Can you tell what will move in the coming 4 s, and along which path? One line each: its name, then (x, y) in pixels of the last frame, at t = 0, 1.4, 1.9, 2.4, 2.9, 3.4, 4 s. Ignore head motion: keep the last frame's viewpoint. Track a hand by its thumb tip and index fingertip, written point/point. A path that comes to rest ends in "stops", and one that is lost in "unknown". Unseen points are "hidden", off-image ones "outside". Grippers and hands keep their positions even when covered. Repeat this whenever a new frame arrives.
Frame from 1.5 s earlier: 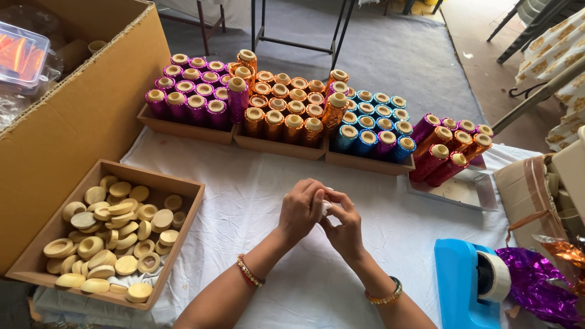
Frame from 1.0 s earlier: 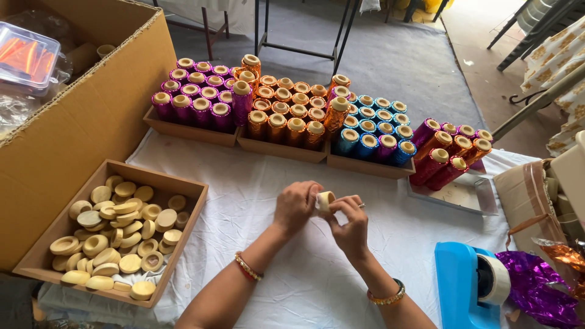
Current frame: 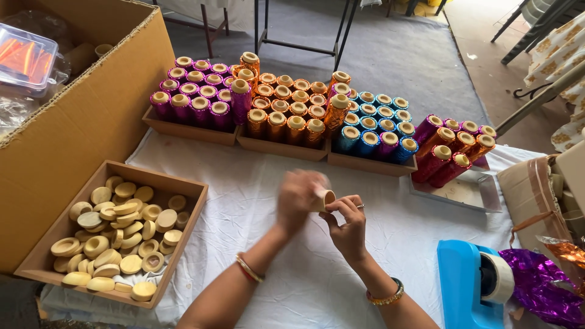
plain wooden tube: (315, 198) (287, 192) (298, 204) (300, 206) (306, 202) stops
small white cloth: (319, 193) (312, 194) (303, 192) (307, 192) (311, 192) (307, 192) (315, 199)
left hand: (312, 183)/(314, 177) (312, 184)/(309, 187) (306, 183)/(303, 191) (329, 195)/(326, 199) (308, 183)/(305, 191) (311, 184)/(309, 190) (315, 186)/(315, 195)
right hand: (321, 213)/(328, 210) (300, 230)/(302, 215) (313, 219)/(318, 214) (318, 218)/(323, 213) (318, 213)/(323, 206) (319, 216)/(325, 210) (318, 217)/(318, 216)

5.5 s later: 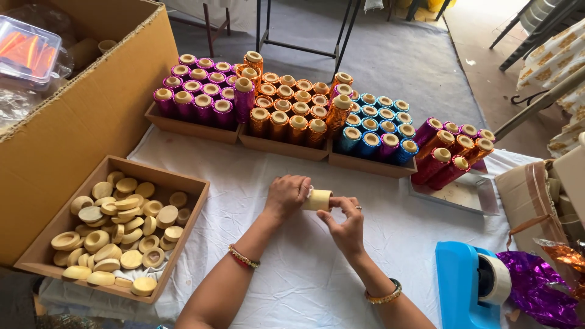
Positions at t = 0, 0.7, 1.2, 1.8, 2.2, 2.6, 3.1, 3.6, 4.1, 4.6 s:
plain wooden tube: (309, 198) (309, 199) (300, 199) (307, 199) (310, 201) (304, 200) (314, 201) (312, 200) (315, 202) (319, 210)
small white cloth: (309, 192) (310, 192) (325, 207) (330, 198) (305, 191) (328, 206) (323, 206) (308, 193) (318, 200) (312, 196)
left hand: (310, 181)/(309, 187) (312, 181)/(310, 189) (328, 193)/(324, 201) (329, 193)/(333, 174) (305, 180)/(304, 190) (329, 193)/(326, 201) (321, 189)/(318, 194) (310, 182)/(308, 189) (317, 187)/(317, 196) (310, 180)/(315, 190)
right hand: (318, 214)/(326, 206) (317, 215)/(323, 209) (315, 217)/(315, 214) (324, 210)/(328, 208) (318, 214)/(324, 213) (319, 216)/(320, 212) (320, 212)/(327, 209) (318, 213)/(327, 209) (317, 217)/(320, 218) (318, 220)/(319, 190)

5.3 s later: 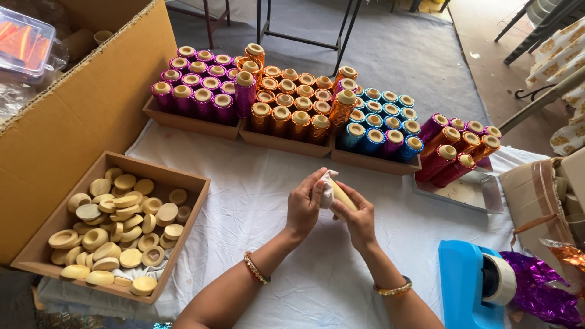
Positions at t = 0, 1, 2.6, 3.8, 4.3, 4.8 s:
plain wooden tube: (340, 197) (347, 189) stops
small white cloth: (326, 188) (301, 179) (299, 188) stops
left hand: (320, 179)/(325, 170) (306, 171)/(301, 161) (321, 189)/(320, 182) (320, 187)/(320, 182) (306, 165)/(305, 161) (175, 197)/(169, 188)
right hand: (332, 202)/(337, 184) (335, 198)/(359, 176) unknown

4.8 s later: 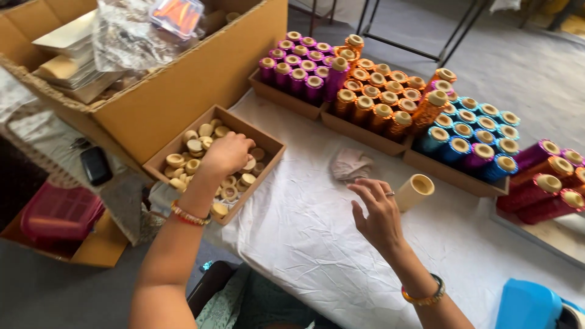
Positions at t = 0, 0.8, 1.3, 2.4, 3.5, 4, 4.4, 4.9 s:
small white cloth: (351, 165) (364, 173) (401, 191) (431, 193) (403, 187) (406, 185) (410, 180) (409, 181)
round wooden cap: hidden (315, 137) (387, 176) (412, 197) hidden hidden hidden hidden
left hand: (253, 153)/(250, 145) (322, 146)/(317, 120) (389, 169)/(396, 168) (412, 193)/(416, 188) (386, 167)/(421, 178) (393, 169)/(410, 161) (391, 170)/(417, 173) (400, 179)/(420, 175)
right hand: (355, 201)/(351, 190) (367, 186)/(358, 165) (401, 206)/(395, 182) (425, 199)/(420, 192) (403, 206)/(398, 188) (402, 207)/(403, 188) (404, 203)/(405, 186) (404, 202)/(405, 184)

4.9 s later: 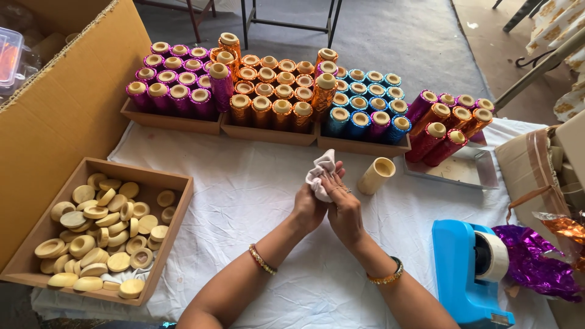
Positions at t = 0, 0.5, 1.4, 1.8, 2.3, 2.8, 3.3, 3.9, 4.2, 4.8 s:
small white cloth: (321, 175) (320, 186) (319, 191) (334, 187) (319, 193) (330, 189) (341, 185) (321, 194) (336, 187) (329, 181)
left hand: (315, 173)/(333, 161) (316, 170)/(324, 152) (313, 174)/(318, 150) (324, 186)/(323, 162) (312, 172)/(325, 163) (343, 193)/(353, 175) (327, 182)/(342, 171) (312, 170)/(328, 162) (331, 191)/(331, 172) (323, 175)/(331, 169)
right hand: (326, 194)/(320, 177) (326, 202)/(320, 197) (319, 205)/(316, 200) (335, 196)/(329, 185) (325, 205)/(322, 202) (337, 189)/(334, 174) (340, 187)/(343, 182) (322, 199)/(323, 192) (337, 189)/(341, 184) (330, 192)/(331, 173)

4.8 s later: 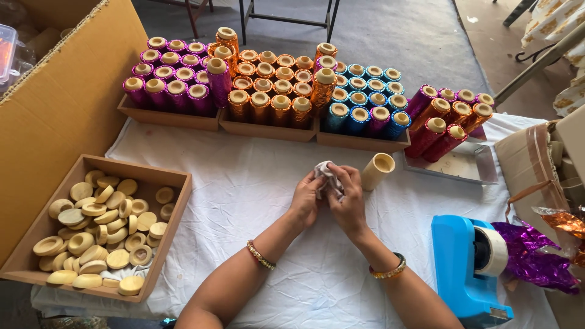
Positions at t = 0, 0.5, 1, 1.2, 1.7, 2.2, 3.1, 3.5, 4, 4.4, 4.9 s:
small white cloth: (328, 176) (313, 169) (315, 177) (314, 176) (312, 180) (320, 180) (322, 175) (329, 178) (323, 179) (325, 182) (321, 176)
round wooden cap: hidden (326, 183) hidden hidden hidden hidden (316, 192) (320, 189) (324, 185) (320, 187) (315, 190)
left hand: (323, 171)/(330, 165) (308, 168)/(318, 161) (314, 172)/(329, 169) (309, 170)/(326, 166) (309, 172)/(321, 163) (326, 181)/(320, 161) (314, 170)/(336, 165) (328, 181)/(326, 161) (314, 172)/(339, 168) (335, 180)/(332, 162) (313, 166)/(337, 173)
right hand: (329, 187)/(330, 168) (326, 185)/(329, 174) (322, 193)/(321, 177) (321, 197)/(318, 179) (319, 200)/(319, 182) (324, 192)/(324, 179) (320, 203)/(316, 188) (334, 188)/(333, 173) (328, 192)/(326, 178) (332, 191)/(332, 180) (320, 201)/(317, 188)

